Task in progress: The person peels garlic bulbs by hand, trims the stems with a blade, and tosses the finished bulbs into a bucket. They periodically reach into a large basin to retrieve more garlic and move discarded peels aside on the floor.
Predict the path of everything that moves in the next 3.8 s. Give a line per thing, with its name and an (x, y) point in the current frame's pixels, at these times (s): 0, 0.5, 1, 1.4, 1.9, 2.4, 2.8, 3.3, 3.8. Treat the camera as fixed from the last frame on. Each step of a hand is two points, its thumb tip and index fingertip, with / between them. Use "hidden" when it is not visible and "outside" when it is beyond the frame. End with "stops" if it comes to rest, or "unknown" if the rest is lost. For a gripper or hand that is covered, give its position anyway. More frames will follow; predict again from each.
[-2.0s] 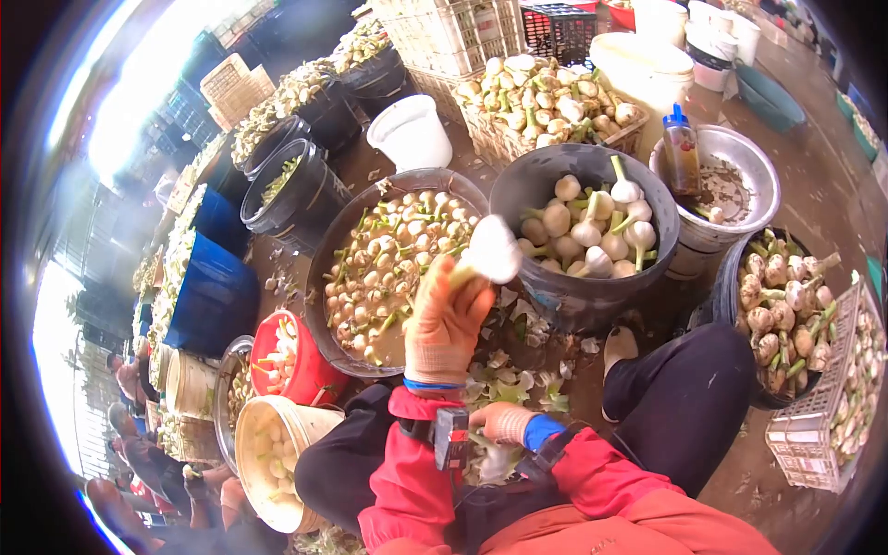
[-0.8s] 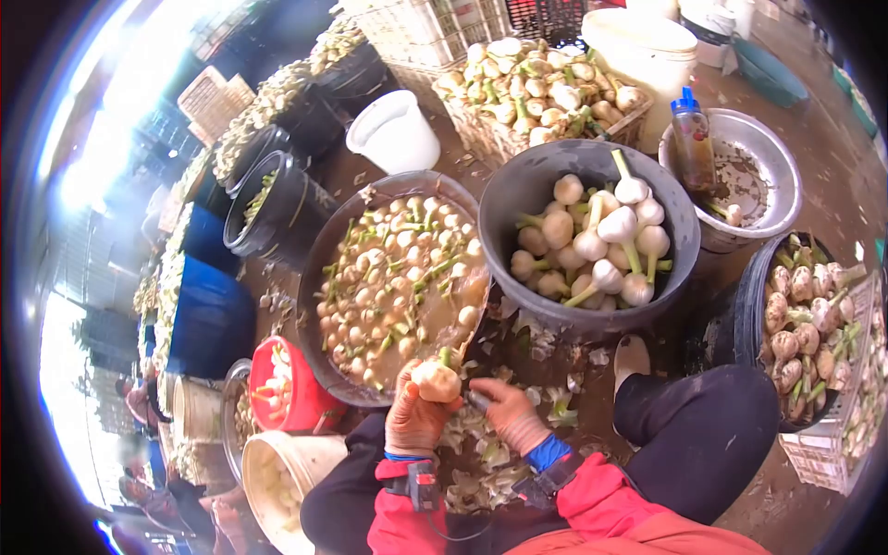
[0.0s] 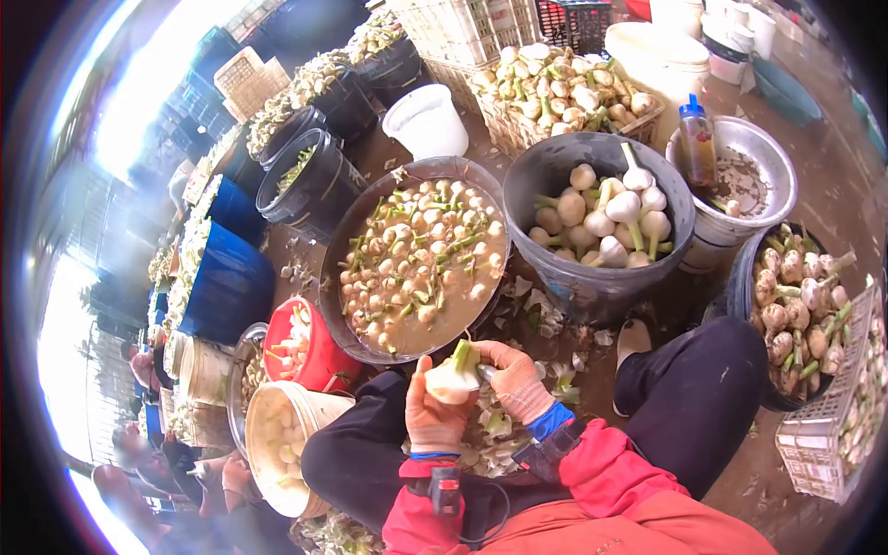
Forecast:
small metal blade: (487, 372) (472, 373) (458, 394) (481, 374) (561, 321) (472, 375) (474, 369) (477, 368) (471, 382)
garlic bulb with green stem: (452, 380) (446, 376) (427, 371) (442, 381) (426, 393) (434, 389) (452, 389) (459, 384) (451, 380)
left hand: (419, 379)/(431, 360) (464, 393)/(439, 358) (378, 375)/(411, 352) (427, 374)/(427, 358) (393, 392)/(412, 369) (422, 393)/(415, 363) (435, 381)/(441, 366) (459, 394)/(440, 359) (460, 387)/(437, 361)
right hand: (483, 376)/(467, 350) (465, 375)/(465, 345) (461, 402)/(440, 389) (472, 380)/(463, 369) (558, 314)/(556, 305) (466, 376)/(457, 350) (470, 367)/(462, 350) (471, 364)/(468, 340) (477, 386)/(465, 357)

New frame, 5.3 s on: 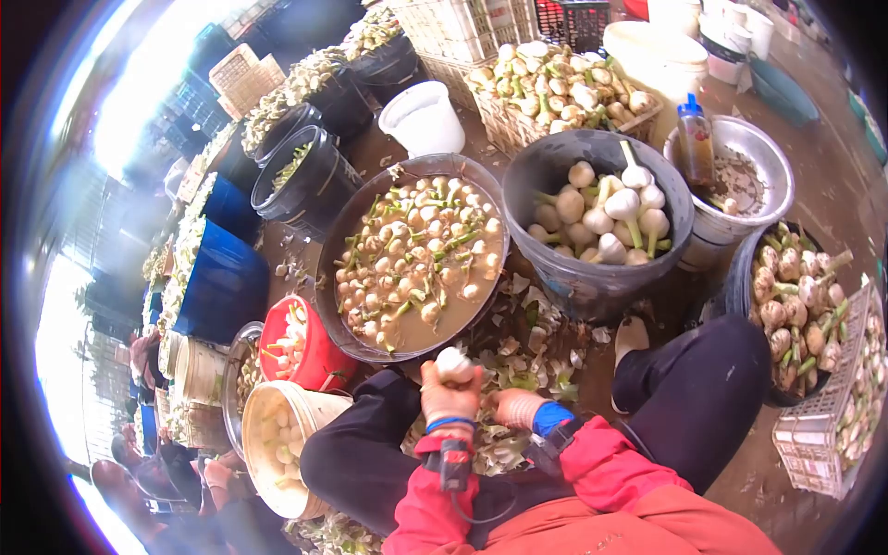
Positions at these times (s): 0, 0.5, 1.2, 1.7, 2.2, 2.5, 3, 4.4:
small metal blade: hidden hidden (511, 334) (485, 375) (495, 361) (484, 361) (489, 353) hidden
garlic bulb with green stem: (452, 365) (577, 209) hidden hidden hidden hidden hidden hidden
garlic bulb with green stem: hidden hidden (448, 309) (473, 376) (475, 371) (466, 369) (460, 360) (456, 390)
left hand: (422, 363)/(442, 356) (416, 292)/(416, 294) (426, 303)/(429, 291) (500, 386)/(473, 360) (460, 378)/(445, 351) (444, 373)/(453, 354) (419, 369)/(440, 360) (417, 385)/(446, 367)
right hand: (496, 423)/(485, 405) (488, 387)/(481, 376) (514, 334)/(509, 316) (484, 370)/(474, 350) (491, 364)/(478, 344) (474, 357)/(470, 341) (484, 350)/(481, 335) (523, 351)/(518, 339)

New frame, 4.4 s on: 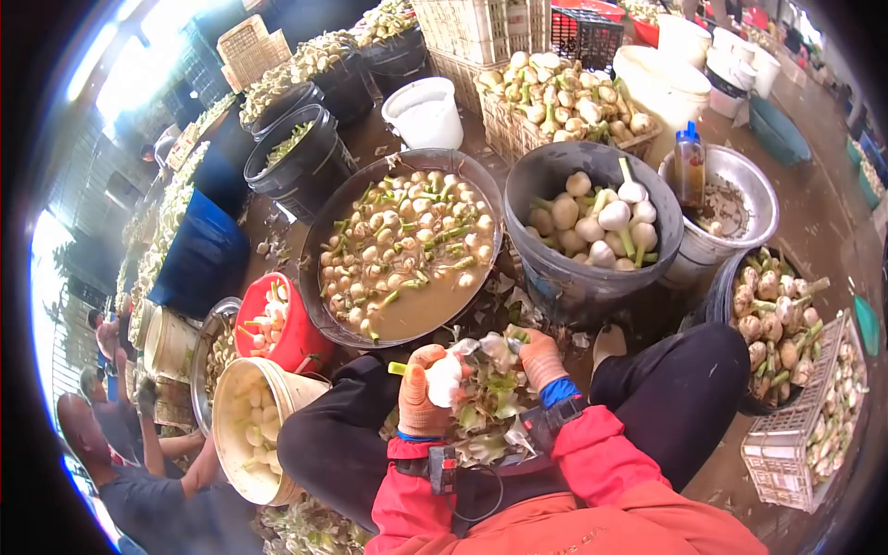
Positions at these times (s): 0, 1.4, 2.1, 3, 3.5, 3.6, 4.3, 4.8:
small metal blade: hidden hidden (474, 368) (474, 365) (492, 331) (496, 324) hidden hidden
garlic bulb with green stem: (443, 379) (410, 361) (628, 261) stops
garlic bulb with green stem: hidden hidden hidden hidden (452, 299) (455, 326) (471, 360) (483, 362)
left hand: (412, 368)/(441, 352) (383, 351)/(407, 343) (410, 285)/(407, 275) (461, 270)/(458, 254) (439, 279)/(450, 282) (439, 303)/(456, 307) (500, 384)/(478, 340) (492, 363)/(496, 341)
right hand: (509, 347)/(503, 335) (492, 390)/(470, 381) (481, 372)/(468, 359) (481, 368)/(471, 355) (494, 331)/(492, 312) (497, 324)/(495, 302) (475, 365)/(462, 350) (470, 359)/(481, 353)

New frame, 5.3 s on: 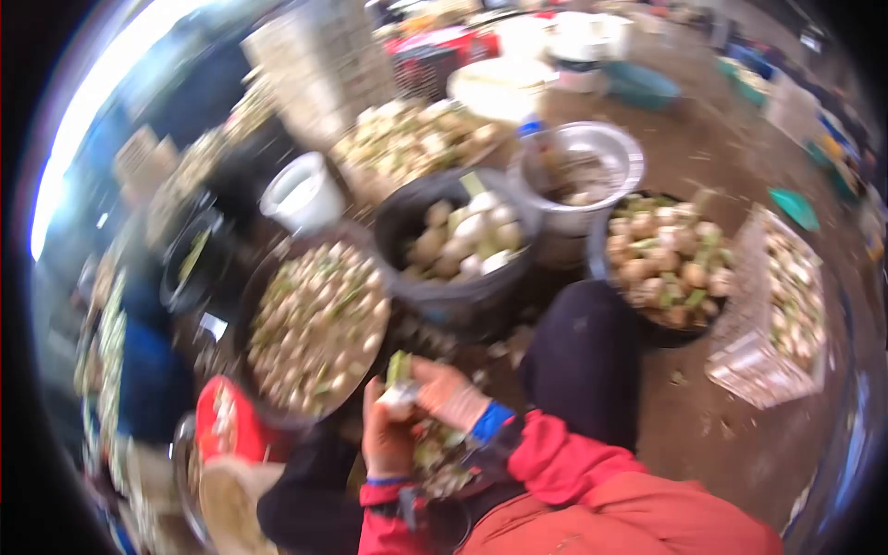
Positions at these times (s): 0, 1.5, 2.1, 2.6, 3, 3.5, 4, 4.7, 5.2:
small metal blade: hidden (391, 416) (400, 413) (405, 399) (409, 389) (384, 404) (428, 358) (406, 403) (405, 379)
garlic bulb with green stem: (398, 394) (375, 415) (384, 417) (390, 416) (368, 405) (353, 420) (360, 414) (456, 202) (456, 202)
left hand: (376, 405)/(383, 379) (365, 405)/(362, 398) (377, 407)/(373, 404) (389, 405)/(383, 403) (337, 408)/(346, 392) (321, 411)/(343, 403) (326, 416)/(349, 398) (369, 344)/(356, 340) (375, 365)/(368, 345)
right hand: (401, 391)/(393, 378) (392, 418)/(381, 388) (402, 412)/(390, 384) (405, 415)/(392, 389) (432, 393)/(428, 380) (384, 406)/(370, 378) (427, 360)/(420, 349) (409, 403)/(397, 393) (398, 380)/(394, 368)

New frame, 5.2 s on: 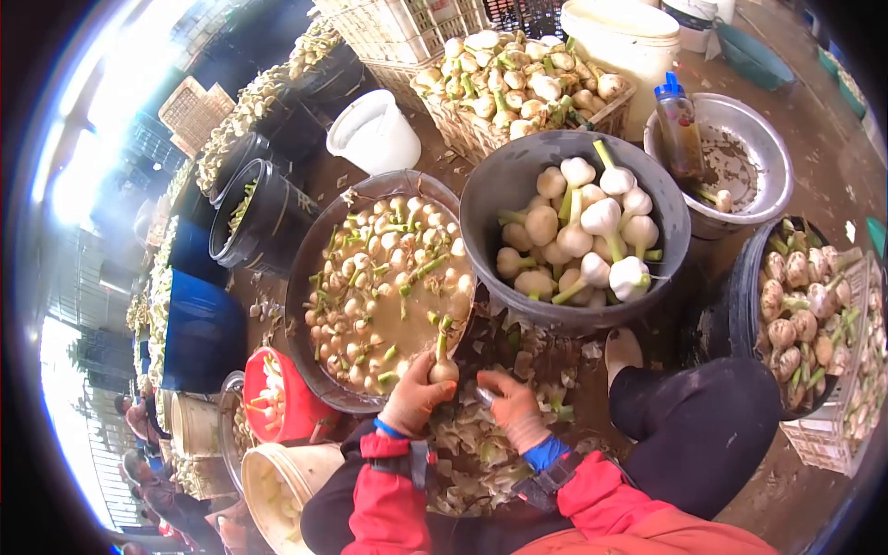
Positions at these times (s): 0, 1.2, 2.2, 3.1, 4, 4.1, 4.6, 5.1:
small metal blade: (487, 395) (470, 432) (474, 423) (498, 400) (461, 465) (463, 467) (563, 422) (494, 435)
garlic bulb with long stem: (444, 369) (457, 434) (449, 431) (460, 439) (463, 439) (468, 443) (535, 422) (491, 433)
left hand: (455, 385)/(447, 351) (423, 435)/(455, 424) (465, 439)/(437, 409) (474, 465)/(450, 409) (439, 433)/(448, 425) (445, 432)/(450, 424) (511, 472)/(503, 444) (490, 444)/(484, 434)
right hand: (479, 396)/(476, 379) (464, 432)/(453, 417) (467, 432)/(460, 410) (487, 408)/(478, 393) (452, 467)/(452, 423) (457, 470)/(457, 431) (561, 420)/(526, 389) (481, 441)/(475, 416)

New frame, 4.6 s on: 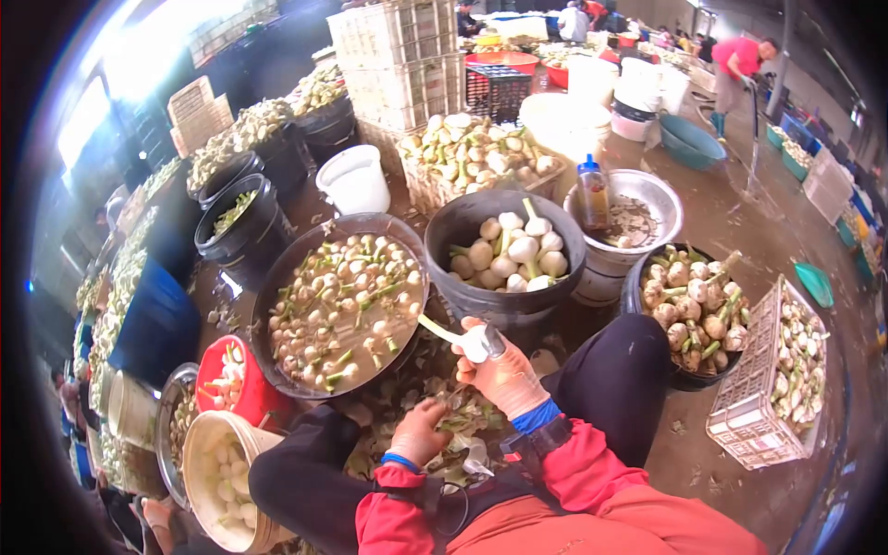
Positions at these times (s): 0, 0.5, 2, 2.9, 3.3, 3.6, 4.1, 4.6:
small metal blade: (493, 343) (440, 381) (429, 387) (437, 384) (442, 383) (441, 381) (449, 367) (474, 355)
garlic bulb with long stem: (473, 343) (436, 389) hidden hidden hidden hidden hidden hidden
garlic bulb with thick stem: hidden hidden (376, 342) (426, 389) (415, 389) (426, 393) (423, 374) (369, 400)
left hand: (451, 435)/(444, 410) (433, 406)/(429, 400) (383, 346)/(369, 338) (446, 402)/(412, 376) (399, 391)/(412, 376) (445, 401)/(401, 369) (395, 387)/(398, 379) (340, 388)/(364, 383)
right hand: (491, 332)/(467, 324) (431, 379)/(425, 371) (423, 385)/(421, 377) (448, 380)/(441, 367) (433, 381)/(423, 372) (434, 376)/(428, 370) (443, 364)/(437, 352) (468, 348)/(464, 339)

